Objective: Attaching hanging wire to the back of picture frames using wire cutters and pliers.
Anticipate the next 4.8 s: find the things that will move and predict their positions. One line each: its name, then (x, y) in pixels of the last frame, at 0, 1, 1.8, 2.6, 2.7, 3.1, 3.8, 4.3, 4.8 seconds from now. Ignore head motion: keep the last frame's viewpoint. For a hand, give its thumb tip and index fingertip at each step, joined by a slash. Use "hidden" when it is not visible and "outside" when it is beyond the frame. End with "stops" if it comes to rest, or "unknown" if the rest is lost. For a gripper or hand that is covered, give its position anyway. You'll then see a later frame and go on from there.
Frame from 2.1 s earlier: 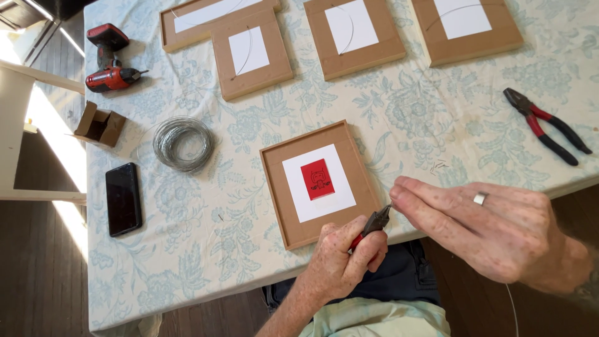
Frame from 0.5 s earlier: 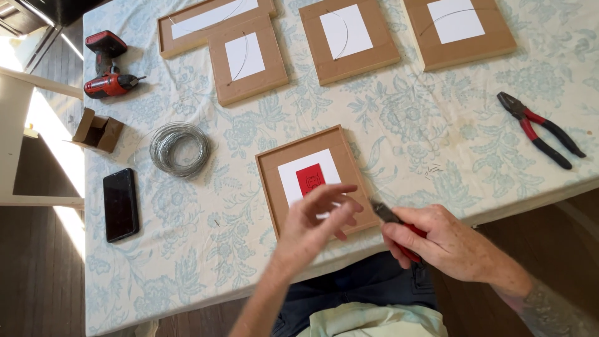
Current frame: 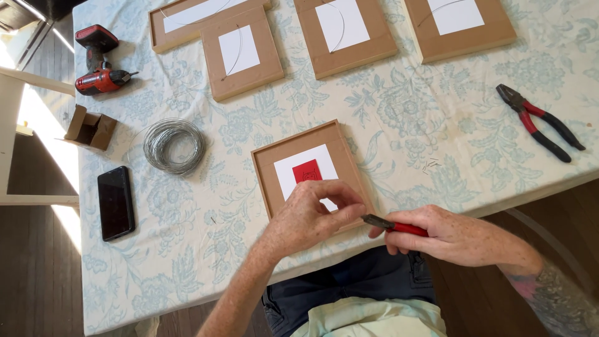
small red-handled pliers: (393, 226) (389, 193) (386, 200) (389, 209) (389, 210) (389, 212) (395, 198) (416, 201) (425, 193)
cut length of wire: hidden (341, 91) (366, 103) (367, 99) (367, 95) (367, 93) (372, 100) (374, 99) (386, 108)
left hand: (364, 209)/(365, 214) (370, 191)/(368, 183) (369, 195)/(356, 183) (370, 214)/(370, 196) (372, 215)/(373, 196) (373, 217)/(373, 199) (380, 199)/(378, 172) (374, 177)/(378, 169) (376, 181)/(378, 173)
right hand: (388, 239)/(372, 246) (382, 205)/(383, 189) (381, 215)/(382, 200) (381, 230)/(380, 212) (382, 230)/(381, 214) (381, 232)/(378, 208) (367, 206)/(389, 224) (397, 204)/(381, 210) (381, 192)/(384, 188)

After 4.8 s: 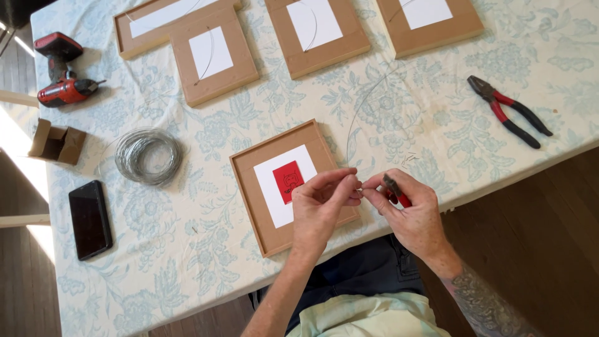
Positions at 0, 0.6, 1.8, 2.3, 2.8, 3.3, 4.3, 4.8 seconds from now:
small red-handled pliers: (397, 192) (428, 186) (458, 147) (455, 132) (452, 144) stops
large red and black pliers: (505, 109) (505, 109) (505, 109) (505, 109) (521, 86) (432, 166) (441, 170) (424, 185)
cut length of wire: (360, 105) (373, 117) (374, 101) (397, 103) (435, 114) (466, 152) (502, 183) (526, 199)
left hand: (355, 179)/(356, 171) (370, 192)/(370, 189) (391, 188)/(390, 183) (385, 192)/(385, 188) (386, 198)/(390, 197) (392, 209)/(391, 199) (373, 195)/(377, 197) (385, 182)/(390, 189)
right hand: (360, 190)/(363, 185) (375, 195)/(377, 194) (425, 162)/(429, 170) (438, 149)/(443, 127) (512, 86)/(515, 93) (400, 179)/(409, 167) (416, 173)/(411, 169) (390, 183)/(379, 172)

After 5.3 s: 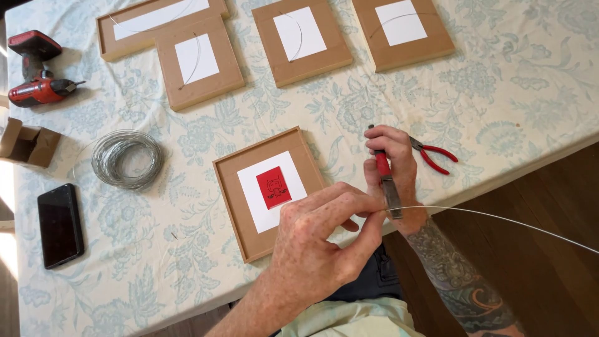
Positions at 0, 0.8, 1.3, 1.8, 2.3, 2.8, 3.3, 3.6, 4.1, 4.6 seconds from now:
large red and black pliers: (385, 173) (385, 181) (384, 185) (385, 192) (386, 194) (384, 195) (356, 179) (376, 110) (366, 103) (373, 106)
cut length of wire: (491, 216) (490, 241) (498, 222) (501, 238) (502, 245) (504, 237) (443, 158) (412, 118) (331, 178) (292, 195)
left hand: (377, 210)/(383, 215) (377, 214)/(380, 223) (381, 216)/(382, 223) (384, 227)/(386, 228) (386, 226)/(385, 232) (384, 232)/(385, 230) (340, 190)/(345, 195) (279, 167)/(280, 167) (244, 208)/(247, 212) (220, 241)/(220, 239)
right hand: (372, 157)/(372, 145) (357, 156)/(364, 152) (355, 151)/(364, 166) (364, 161)/(363, 164) (366, 166)/(362, 165) (358, 163)/(355, 176) (336, 179)/(331, 178) (368, 123)/(377, 116) (352, 107)/(347, 101) (275, 213)/(269, 223)

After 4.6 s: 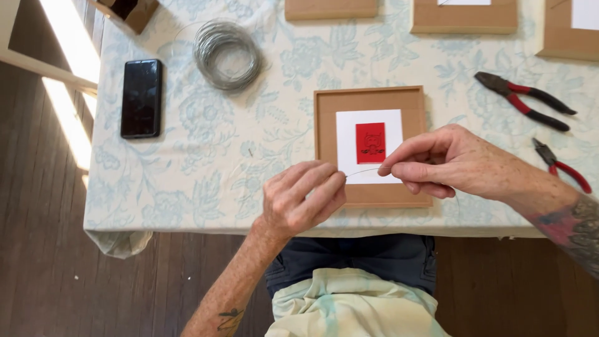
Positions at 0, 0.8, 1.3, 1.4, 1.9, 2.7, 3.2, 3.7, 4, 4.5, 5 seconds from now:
cut length of wire: (440, 161) (388, 174) (388, 178) (388, 179) (388, 178) (388, 179) (412, 190) (421, 188) (418, 188) (408, 192) (409, 193)
left hand: (341, 180)/(340, 178) (310, 197)/(307, 191) (320, 210)/(315, 190) (320, 209)/(314, 189) (320, 208)/(317, 187) (321, 207)/(318, 187) (323, 208)/(315, 191) stops
right hand: (395, 172)/(380, 180) (354, 189)/(344, 189) (351, 189)/(344, 189) (351, 189)/(345, 189) (352, 187)/(346, 189) (353, 187)/(351, 192) (427, 194)/(422, 188) (433, 186)/(437, 192) stops

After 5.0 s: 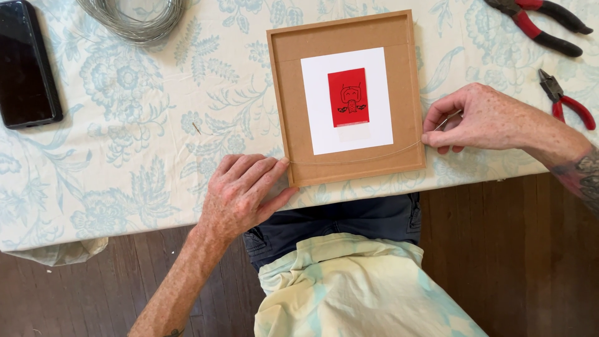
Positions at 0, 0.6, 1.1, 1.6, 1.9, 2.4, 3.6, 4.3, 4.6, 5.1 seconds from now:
small red-handled pliers: (563, 100) (563, 100) (563, 100) (563, 100) (563, 100) (563, 100) (480, 188) (467, 188) (467, 188) (480, 176)
cut length of wire: (397, 152) (397, 151) (395, 154) (448, 101) (427, 131) (466, 133) (589, 95) (589, 101) (595, 100) (518, 95)
left hand: (296, 184)/(284, 166) (297, 184)/(284, 165) (299, 185)/(287, 165) (337, 228)/(337, 217) (407, 151)/(415, 78) (451, 140)/(468, 128) (515, 229)/(536, 178) (504, 228)/(519, 181) (501, 225)/(515, 173) (500, 197)/(470, 166)
right hand: (425, 141)/(428, 146) (429, 142)/(428, 146) (426, 148)/(435, 148) (457, 66)/(459, 75) (425, 131)/(437, 113) (551, 120)/(566, 94) (460, 199)/(425, 166) (443, 198)/(413, 166) (457, 206)/(425, 169) (548, 170)/(440, 143)

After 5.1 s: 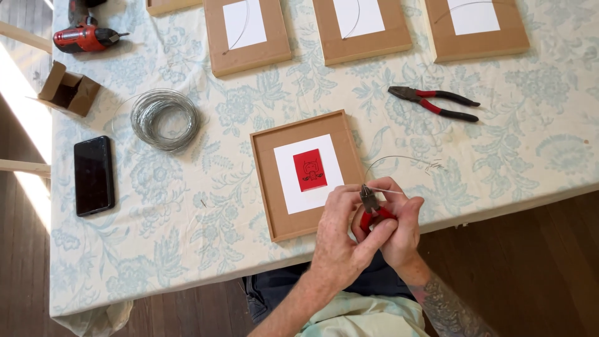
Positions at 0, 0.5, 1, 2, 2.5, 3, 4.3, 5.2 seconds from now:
small red-handled pliers: (373, 210) (366, 214) (371, 230) (365, 234) (356, 224) (324, 211) (346, 218) (364, 253)
cut length of wire: (388, 156) (389, 164) (413, 188) (448, 217) (447, 215) (403, 178) (430, 243) (371, 189)
left hand: (391, 223)/(373, 205) (385, 223)/(383, 220) (383, 248)/(373, 240) (385, 248)/(390, 237) (366, 230)/(364, 249) (335, 210)/(333, 231) (355, 223)/(356, 242) (380, 261)/(374, 289)
right hand: (418, 201)/(362, 193) (407, 195)/(387, 199) (384, 201)/(375, 195) (385, 201)/(377, 203) (381, 200)/(371, 200) (423, 187)/(417, 185) (375, 217)/(368, 202) (370, 141)/(364, 146)

